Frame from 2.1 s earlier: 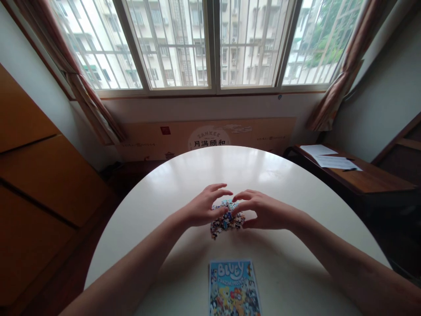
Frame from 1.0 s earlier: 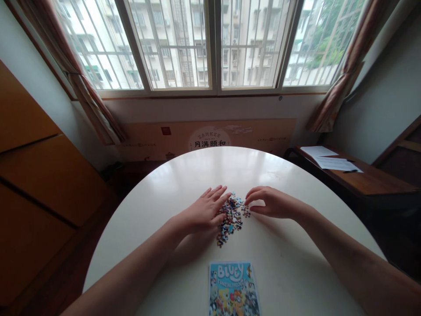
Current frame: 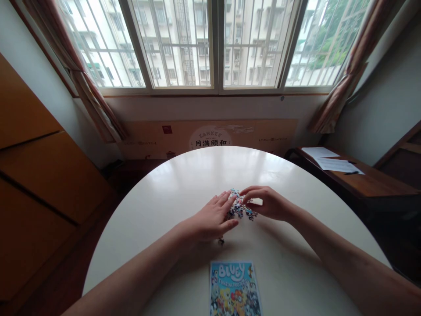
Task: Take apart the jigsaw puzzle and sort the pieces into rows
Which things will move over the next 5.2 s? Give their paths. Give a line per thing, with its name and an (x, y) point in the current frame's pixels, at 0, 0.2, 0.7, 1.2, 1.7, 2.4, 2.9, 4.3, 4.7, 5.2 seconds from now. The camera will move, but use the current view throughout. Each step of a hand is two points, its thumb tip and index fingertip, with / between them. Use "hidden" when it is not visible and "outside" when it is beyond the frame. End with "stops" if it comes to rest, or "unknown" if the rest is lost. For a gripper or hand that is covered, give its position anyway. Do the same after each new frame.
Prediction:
left hand: (238, 222)/(237, 195) (224, 240)/(228, 192) (236, 233)/(234, 194) (233, 205)/(228, 191) (219, 193)/(222, 187) (199, 193)/(201, 194) (192, 190)/(196, 192) (205, 194)/(210, 196) (209, 192)/(209, 192) (203, 194)/(208, 196)
right hand: (247, 206)/(242, 207) (248, 196)/(243, 183) (236, 208)/(230, 194) (239, 197)/(234, 189) (230, 187)/(225, 186) (260, 178)/(257, 177) (251, 184)/(248, 184) (246, 192)/(242, 192) stops

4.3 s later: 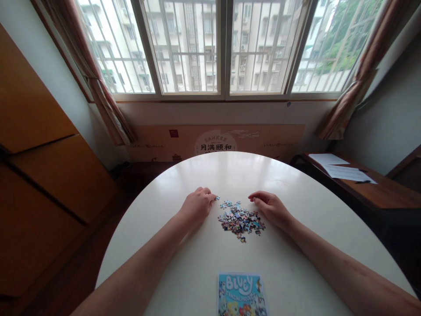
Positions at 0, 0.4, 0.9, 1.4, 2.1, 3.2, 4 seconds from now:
left hand: (212, 201)/(217, 202) (215, 199)/(216, 198) (209, 201)/(214, 202) (205, 196)/(214, 187) (212, 206)/(223, 204) (217, 207)/(230, 206) (189, 191)/(196, 191)

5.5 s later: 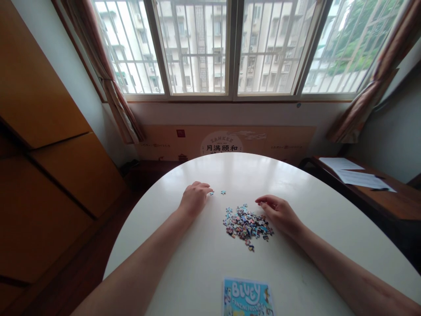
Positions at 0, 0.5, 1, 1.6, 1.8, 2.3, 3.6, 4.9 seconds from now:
pale blue and pink jigsaw piece: hidden hidden hidden (225, 213) (226, 216) hidden (217, 205) (216, 192)
left hand: (204, 193)/(212, 192) (199, 191)/(202, 192) (210, 194)/(215, 195) (223, 212)/(225, 216) (224, 220)/(224, 223) (219, 213)/(212, 216) (213, 202)/(211, 206) (220, 212)/(231, 216)

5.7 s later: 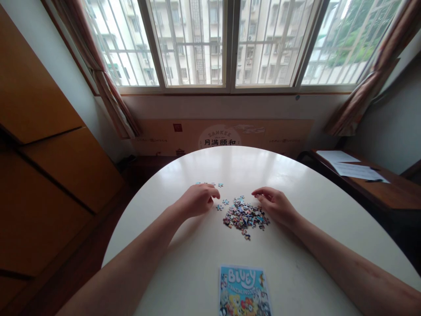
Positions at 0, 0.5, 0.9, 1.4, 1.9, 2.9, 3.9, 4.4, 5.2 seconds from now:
dark teal jigsaw piece: hidden hidden hidden (223, 203) (212, 197) (195, 188) hidden hidden hidden
left hand: (207, 199)/(219, 202) (221, 203)/(238, 204) (220, 201)/(235, 201) (221, 198)/(230, 198) (203, 203)/(206, 206) (192, 189)/(195, 189) (219, 198)/(220, 199) (220, 198)/(225, 200) (216, 197)/(224, 197)
right hand: (258, 197)/(252, 196) (257, 203)/(245, 204) (253, 207)/(237, 203) (255, 209)/(239, 207) (255, 206)/(241, 205) (257, 203)/(244, 205) (256, 201)/(246, 202) (257, 198)/(249, 198) (248, 196)/(242, 196)

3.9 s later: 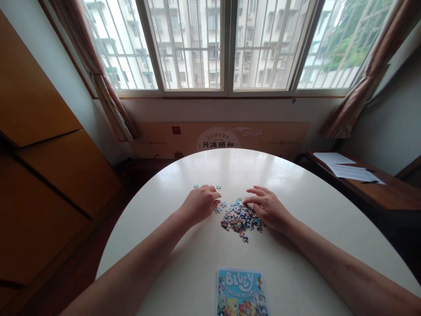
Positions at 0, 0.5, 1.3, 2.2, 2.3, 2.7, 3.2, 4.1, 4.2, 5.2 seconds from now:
multicolored jigsaw piece: hidden hidden hidden (232, 196) (231, 195) (199, 203) (193, 204) (191, 190) (193, 191) (195, 190)
left hand: (217, 201)/(218, 202) (219, 201)/(224, 203) (214, 200)/(222, 199) (229, 199)/(234, 196) (230, 198)/(232, 198) (190, 207)/(194, 210) (190, 206)/(198, 206) (189, 190)/(192, 191) (191, 191)/(194, 192) (190, 199)/(191, 198)
right hand: (254, 204)/(244, 205) (255, 201)/(247, 201) (247, 198)/(241, 198) (247, 192)/(240, 184) (248, 192)/(241, 184) (255, 191)/(245, 188) stops

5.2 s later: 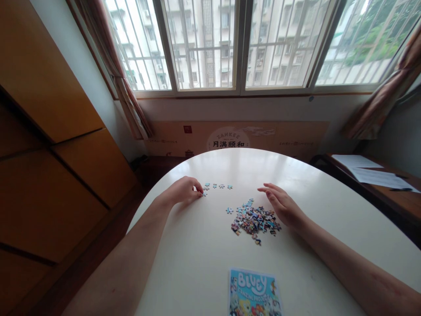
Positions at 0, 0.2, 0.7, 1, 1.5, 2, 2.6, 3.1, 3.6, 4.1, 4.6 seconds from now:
purple-blue jigsaw piece: hidden hidden hidden hidden (257, 208) (251, 205) (227, 192) (227, 194) (231, 191) stops
left hand: (201, 195)/(202, 195) (202, 195)/(203, 194) (211, 188)/(208, 191) (235, 202)/(232, 206) (231, 195)/(229, 200) (254, 208)/(251, 209) (225, 192)/(224, 192) (220, 193)/(227, 194) (226, 195)/(232, 196) (217, 201)/(221, 208) (221, 204)/(224, 211)
right hand: (267, 192)/(258, 191) (268, 191)/(258, 191) (268, 203)/(261, 201) (259, 217)/(253, 213) (258, 204)/(256, 207) (258, 209)/(252, 206) (264, 204)/(254, 199) (274, 199)/(263, 198) (275, 198)/(266, 196) (286, 206)/(277, 215) (275, 225)/(274, 224)

